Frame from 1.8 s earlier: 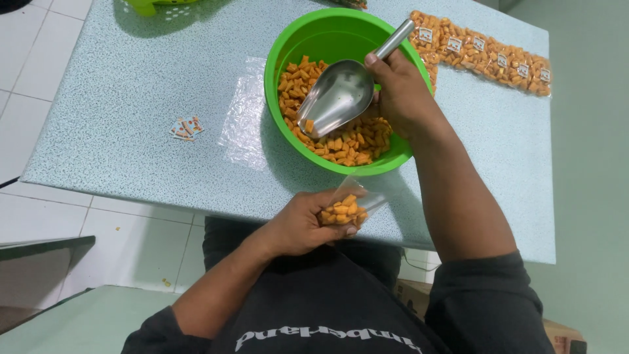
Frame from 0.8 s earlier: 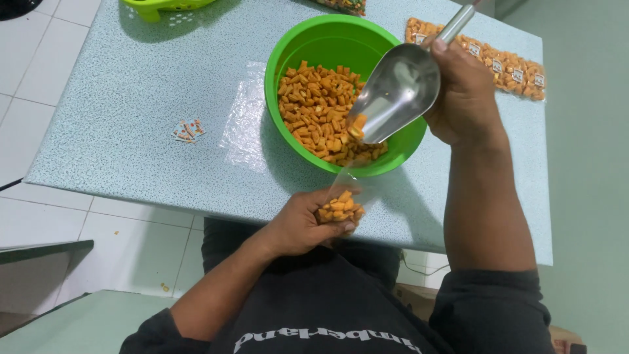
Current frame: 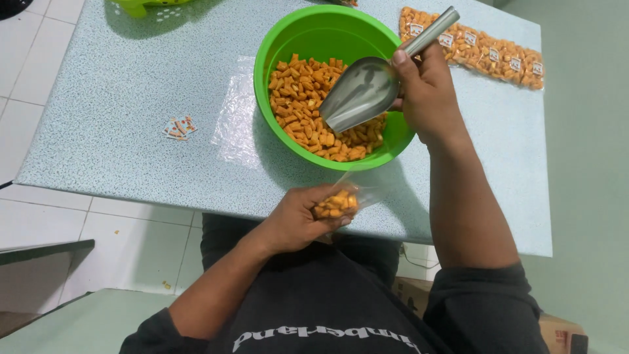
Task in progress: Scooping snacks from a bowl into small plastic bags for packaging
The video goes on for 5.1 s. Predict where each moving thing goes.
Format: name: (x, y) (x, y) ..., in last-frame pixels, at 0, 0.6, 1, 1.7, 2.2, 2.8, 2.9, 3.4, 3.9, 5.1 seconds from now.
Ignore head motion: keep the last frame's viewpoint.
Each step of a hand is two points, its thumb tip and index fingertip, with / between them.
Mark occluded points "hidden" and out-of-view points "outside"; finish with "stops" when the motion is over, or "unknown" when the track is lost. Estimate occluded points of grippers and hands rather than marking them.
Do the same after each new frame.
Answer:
metal scoop: (374, 84) (358, 90) (360, 88) (373, 81) (382, 110) (376, 111) stops
small clear plastic bag of orange snacks: (340, 203) (343, 204) (342, 205) (341, 205) (343, 199) (414, 200) (418, 190) (440, 182) stops
left hand: (347, 224)/(355, 188) (347, 225)/(358, 194) (348, 226)/(360, 195) (347, 227)/(359, 193) (351, 224)/(359, 188) (412, 215)/(422, 194) (418, 208)/(425, 187) (435, 187)/(442, 169) (430, 184)/(437, 167) (417, 198)/(438, 174)
right hand: (398, 54)/(398, 51) (370, 57)/(370, 58) (376, 53)/(377, 55) (390, 56)/(392, 52) (384, 150)/(386, 117) (390, 233)/(424, 179) (401, 213)/(436, 173) (410, 195)/(430, 177) (425, 190)/(444, 182) (443, 191)/(458, 184)

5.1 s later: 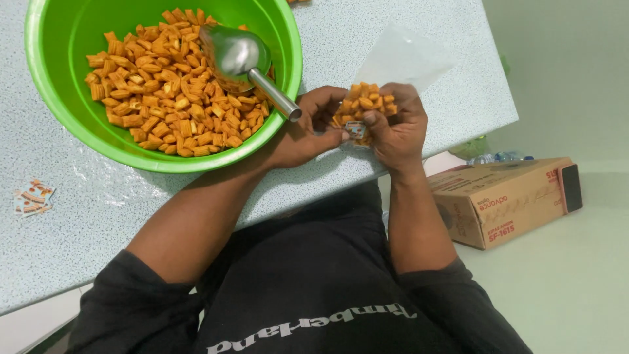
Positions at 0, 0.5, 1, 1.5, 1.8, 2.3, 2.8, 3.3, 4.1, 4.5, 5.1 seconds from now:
small clear plastic bag of orange snacks: (371, 100) (367, 99) (364, 97) (362, 90) (362, 94) (361, 88) (364, 89) (366, 94) (366, 96) stops
left hand: (350, 137)/(360, 97) (346, 135)/(359, 93) (348, 132)/(359, 98) (348, 126)/(352, 97) (343, 129)/(349, 101) (342, 115)/(344, 92) (337, 116)/(349, 96) (340, 128)/(353, 96) (339, 123)/(343, 107) (339, 118)/(342, 104) (334, 126)/(347, 100)
right hand: (375, 113)/(388, 96) (367, 114)/(383, 94) (362, 112)/(377, 91) (369, 112)/(377, 86) (359, 116)/(369, 92) (348, 122)/(358, 89) (352, 120)/(366, 90) (354, 121)/(371, 98) (358, 122)/(370, 92) (354, 120)/(367, 88) (359, 112)/(373, 86)

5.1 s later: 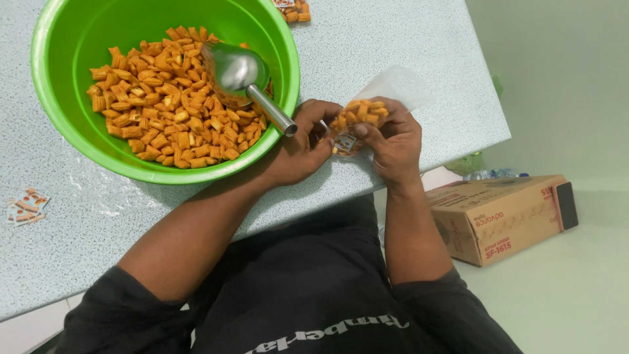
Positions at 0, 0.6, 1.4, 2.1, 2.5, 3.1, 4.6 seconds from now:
small clear plastic bag of orange snacks: (364, 115) (354, 119) (354, 123) (349, 125) (349, 124) (345, 136) (359, 127)
left hand: (331, 141)/(344, 116) (343, 132)/(345, 109) (345, 141)/(346, 118) (349, 147)/(347, 123) (353, 138)/(353, 123) (354, 144)/(354, 131) (351, 110)/(352, 107)
right hand: (356, 128)/(369, 103) (355, 127)/(360, 105) (351, 127)/(360, 102) (359, 100)/(356, 96) (375, 88)/(359, 98) (373, 85)/(361, 84) (385, 105)/(379, 110)

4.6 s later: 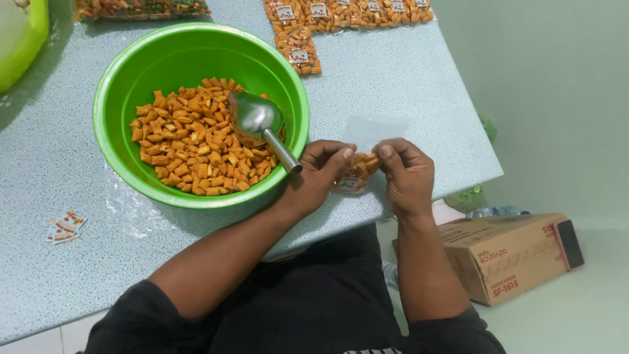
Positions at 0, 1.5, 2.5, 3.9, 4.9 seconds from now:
small clear plastic bag of orange snacks: (360, 165) (362, 174) (356, 177) (359, 163) (358, 149)
left hand: (352, 150)/(354, 148) (368, 185)/(367, 148) (352, 156)/(360, 157) (352, 152)/(351, 155) (359, 164)/(350, 154)
right hand: (383, 147)/(378, 151) (364, 183)/(372, 166) (384, 160)/(379, 158) (359, 162)/(372, 137) (372, 138)/(369, 149)

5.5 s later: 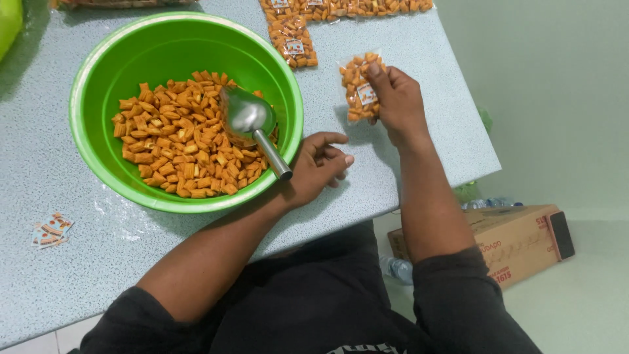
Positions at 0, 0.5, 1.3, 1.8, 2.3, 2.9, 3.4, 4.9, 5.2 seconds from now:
small clear plastic bag of orange snacks: (362, 88) (325, 36) (328, 36) (323, 37) (330, 39) stops
empty clear plastic bag with label: hidden hidden hidden hidden hidden hidden hidden (142, 236) (225, 286)
left hand: (350, 159)/(347, 141) (350, 162)/(352, 154) (355, 168)/(356, 160) (355, 171)/(357, 161) (356, 173)/(357, 165) (355, 174)/(357, 166) (361, 182)/(361, 172) (145, 252)/(135, 240) (203, 275)/(202, 263)
right hand: (371, 65)/(372, 86) (327, 7)/(333, 33) (332, 40)/(338, 16) (302, 42)/(320, 3) (341, 3)/outside (302, 36)/(326, 1) (279, 44)/(284, 43) (293, 86)/(286, 81) outside/(365, 25)

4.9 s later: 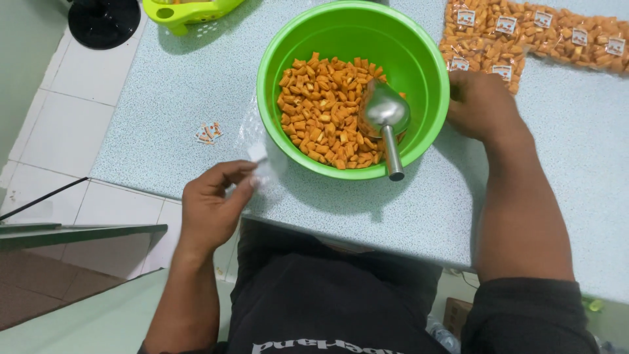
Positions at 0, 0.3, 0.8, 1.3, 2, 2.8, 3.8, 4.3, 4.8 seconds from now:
metal scoop: (386, 120) (386, 120) (386, 120) (386, 120) (386, 120) (386, 120) (386, 120) (386, 120) (385, 74)
empty clear plastic bag with label: (259, 167) (297, 239) (325, 245) (348, 246) (352, 239) (350, 240) (347, 237) (329, 248) (336, 242)
left hand: (255, 180)/(253, 167) (287, 220)/(291, 211) (318, 241)/(325, 232) (356, 221)/(357, 198) (353, 218)/(358, 216) (359, 240)/(366, 220) (357, 233)/(354, 228) (352, 234)/(350, 229) (348, 234)/(343, 232)
right hand: (437, 103)/(433, 96) (571, 33)/(559, 69) (333, 291)/(365, 213) (367, 230)/(365, 240) (378, 230)/(402, 208) (365, 230)/(370, 226) (392, 279)/(380, 239) (377, 185)/(377, 148) (377, 89)/(382, 69)

